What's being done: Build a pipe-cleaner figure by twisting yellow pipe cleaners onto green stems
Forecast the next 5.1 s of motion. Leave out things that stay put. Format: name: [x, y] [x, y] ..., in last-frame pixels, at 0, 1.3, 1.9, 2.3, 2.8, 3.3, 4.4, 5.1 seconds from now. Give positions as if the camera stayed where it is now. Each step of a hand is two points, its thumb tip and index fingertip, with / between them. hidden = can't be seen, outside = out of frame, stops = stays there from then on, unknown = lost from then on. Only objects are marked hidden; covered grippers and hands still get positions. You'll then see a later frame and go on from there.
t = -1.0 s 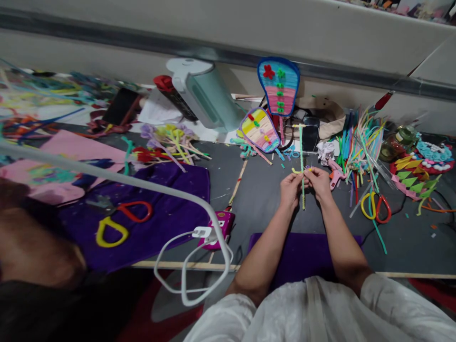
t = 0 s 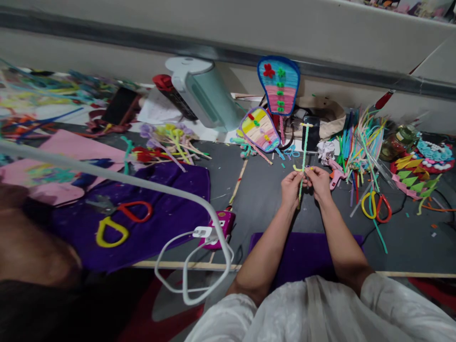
green and yellow pipe-cleaner figure: [303, 167] [303, 169] [303, 169] [303, 169] [304, 170] [307, 170] [301, 170] [288, 163]
left hand: [305, 173]/[304, 175] [305, 173]/[303, 176] [305, 174]/[302, 179] [304, 173]/[301, 179] [305, 174]/[302, 180] [307, 176]/[304, 181] [303, 173]/[302, 176] [291, 168]/[290, 170]
right hand: [306, 169]/[306, 171] [304, 169]/[305, 173] [304, 170]/[305, 173] [304, 170]/[304, 173] [316, 164]/[315, 164] [321, 163]/[319, 163] [306, 169]/[306, 172] [307, 169]/[306, 171]

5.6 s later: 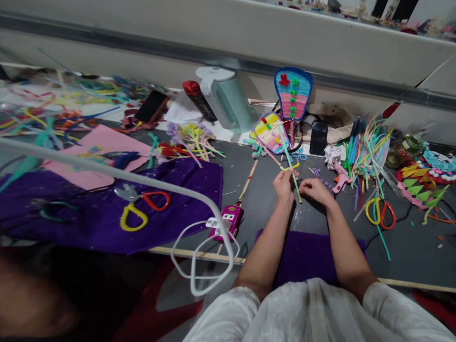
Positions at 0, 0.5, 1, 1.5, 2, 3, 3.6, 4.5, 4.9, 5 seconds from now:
green and yellow pipe-cleaner figure: [291, 165] [303, 168] [303, 169] [307, 169] [309, 170] [303, 167] [313, 174] [319, 180] stops
left hand: [293, 168]/[292, 170] [306, 173]/[305, 175] [307, 174]/[305, 177] [310, 175]/[308, 180] [311, 176]/[309, 180] [305, 172]/[303, 175] [315, 179]/[312, 181] [320, 183]/[315, 186] stops
right hand: [301, 189]/[300, 191] [309, 172]/[310, 170] [310, 175]/[306, 172] [313, 174]/[309, 174] [314, 174]/[310, 173] [318, 167]/[316, 170] [330, 164]/[326, 167] [339, 165]/[338, 163] [337, 166]/[336, 164] [342, 164]/[339, 164]

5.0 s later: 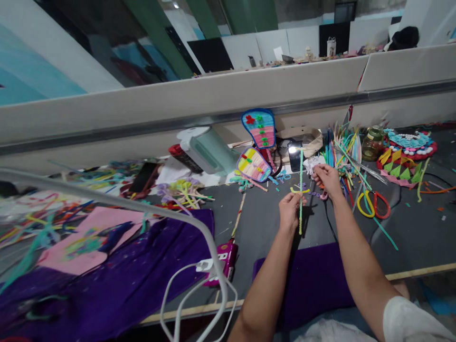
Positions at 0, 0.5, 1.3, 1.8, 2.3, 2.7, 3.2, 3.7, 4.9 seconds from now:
green and yellow pipe-cleaner figure: [301, 190] [291, 188] [292, 188] [288, 187] [298, 189] [310, 195] [311, 195] [312, 195] [287, 186]
left hand: [303, 193]/[301, 197] [294, 190]/[291, 193] [294, 189]/[293, 192] [290, 189]/[289, 192] [299, 192]/[296, 197] [311, 199]/[309, 202] [311, 201]/[310, 202] [312, 202]/[310, 203] [289, 189]/[288, 192]
right hand: [315, 168]/[315, 169] [316, 171]/[316, 174] [296, 187]/[297, 190] [295, 188]/[296, 188] [320, 167]/[318, 160] [331, 161]/[328, 152] [332, 162]/[326, 155] [336, 163]/[328, 154] [291, 189]/[296, 193]

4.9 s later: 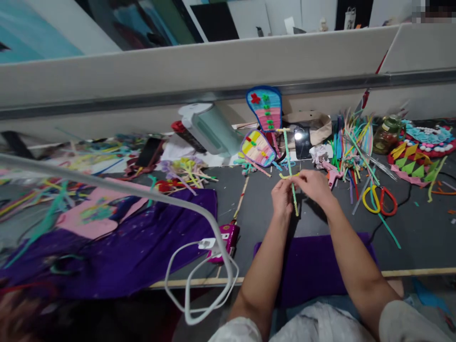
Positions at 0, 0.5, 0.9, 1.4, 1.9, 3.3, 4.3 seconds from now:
right hand: [296, 177]/[300, 182] [291, 190]/[291, 194] [291, 191]/[291, 194] [291, 192]/[291, 196] [314, 161]/[314, 166] [291, 194]/[296, 199] [290, 197]/[293, 202]

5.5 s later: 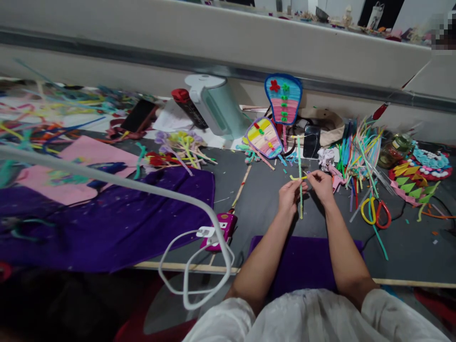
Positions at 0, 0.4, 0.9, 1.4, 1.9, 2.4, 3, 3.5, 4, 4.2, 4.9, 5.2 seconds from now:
green and yellow pipe-cleaner figure: [300, 177] [299, 176] [298, 176] [299, 176] [306, 178] [306, 179] [304, 178] [303, 178] [309, 180] [310, 180] stops
left hand: [303, 179]/[301, 182] [301, 178]/[300, 181] [299, 178]/[298, 182] [300, 179]/[299, 183] [306, 182]/[305, 185] [307, 182]/[305, 185] [305, 181]/[304, 184] [304, 181]/[304, 183] [309, 183]/[307, 188] [310, 184]/[309, 189] stops
right hand: [309, 175]/[308, 179] [308, 174]/[308, 178] [306, 175]/[307, 179] [312, 171]/[311, 172] [321, 167]/[320, 166] [320, 168]/[320, 166] [325, 166]/[323, 165] [332, 166]/[327, 166] [332, 135]/[329, 141] [313, 131]/[316, 136] [308, 138]/[309, 136] [308, 135]/[310, 133]

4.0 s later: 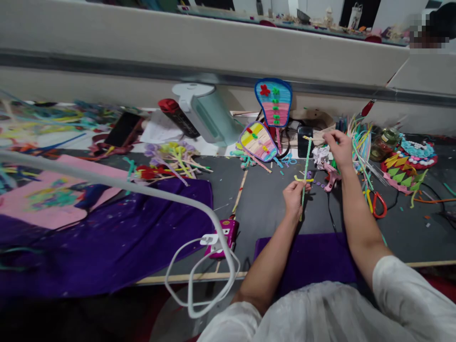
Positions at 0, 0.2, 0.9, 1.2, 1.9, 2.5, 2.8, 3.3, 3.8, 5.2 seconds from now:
green and yellow pipe-cleaner figure: [306, 178] [308, 178] [309, 179] [309, 179] [301, 177] [302, 178] [302, 178] [297, 177] [274, 175] [281, 173]
left hand: [306, 181]/[305, 186] [308, 182]/[307, 186] [308, 182]/[308, 187] [309, 182]/[309, 187] [302, 180]/[302, 182] [303, 181]/[302, 183] [303, 180]/[302, 183] [298, 179]/[297, 180] [275, 175]/[275, 176] [281, 175]/[281, 179]
right hand: [325, 133]/[322, 139] [306, 131]/[310, 135] [302, 137]/[303, 136] [301, 135]/[304, 133] [317, 136]/[319, 142] [311, 136]/[313, 142] [311, 137]/[313, 141] [333, 151]/[327, 155] [332, 178]/[330, 177] [318, 179]/[315, 177]

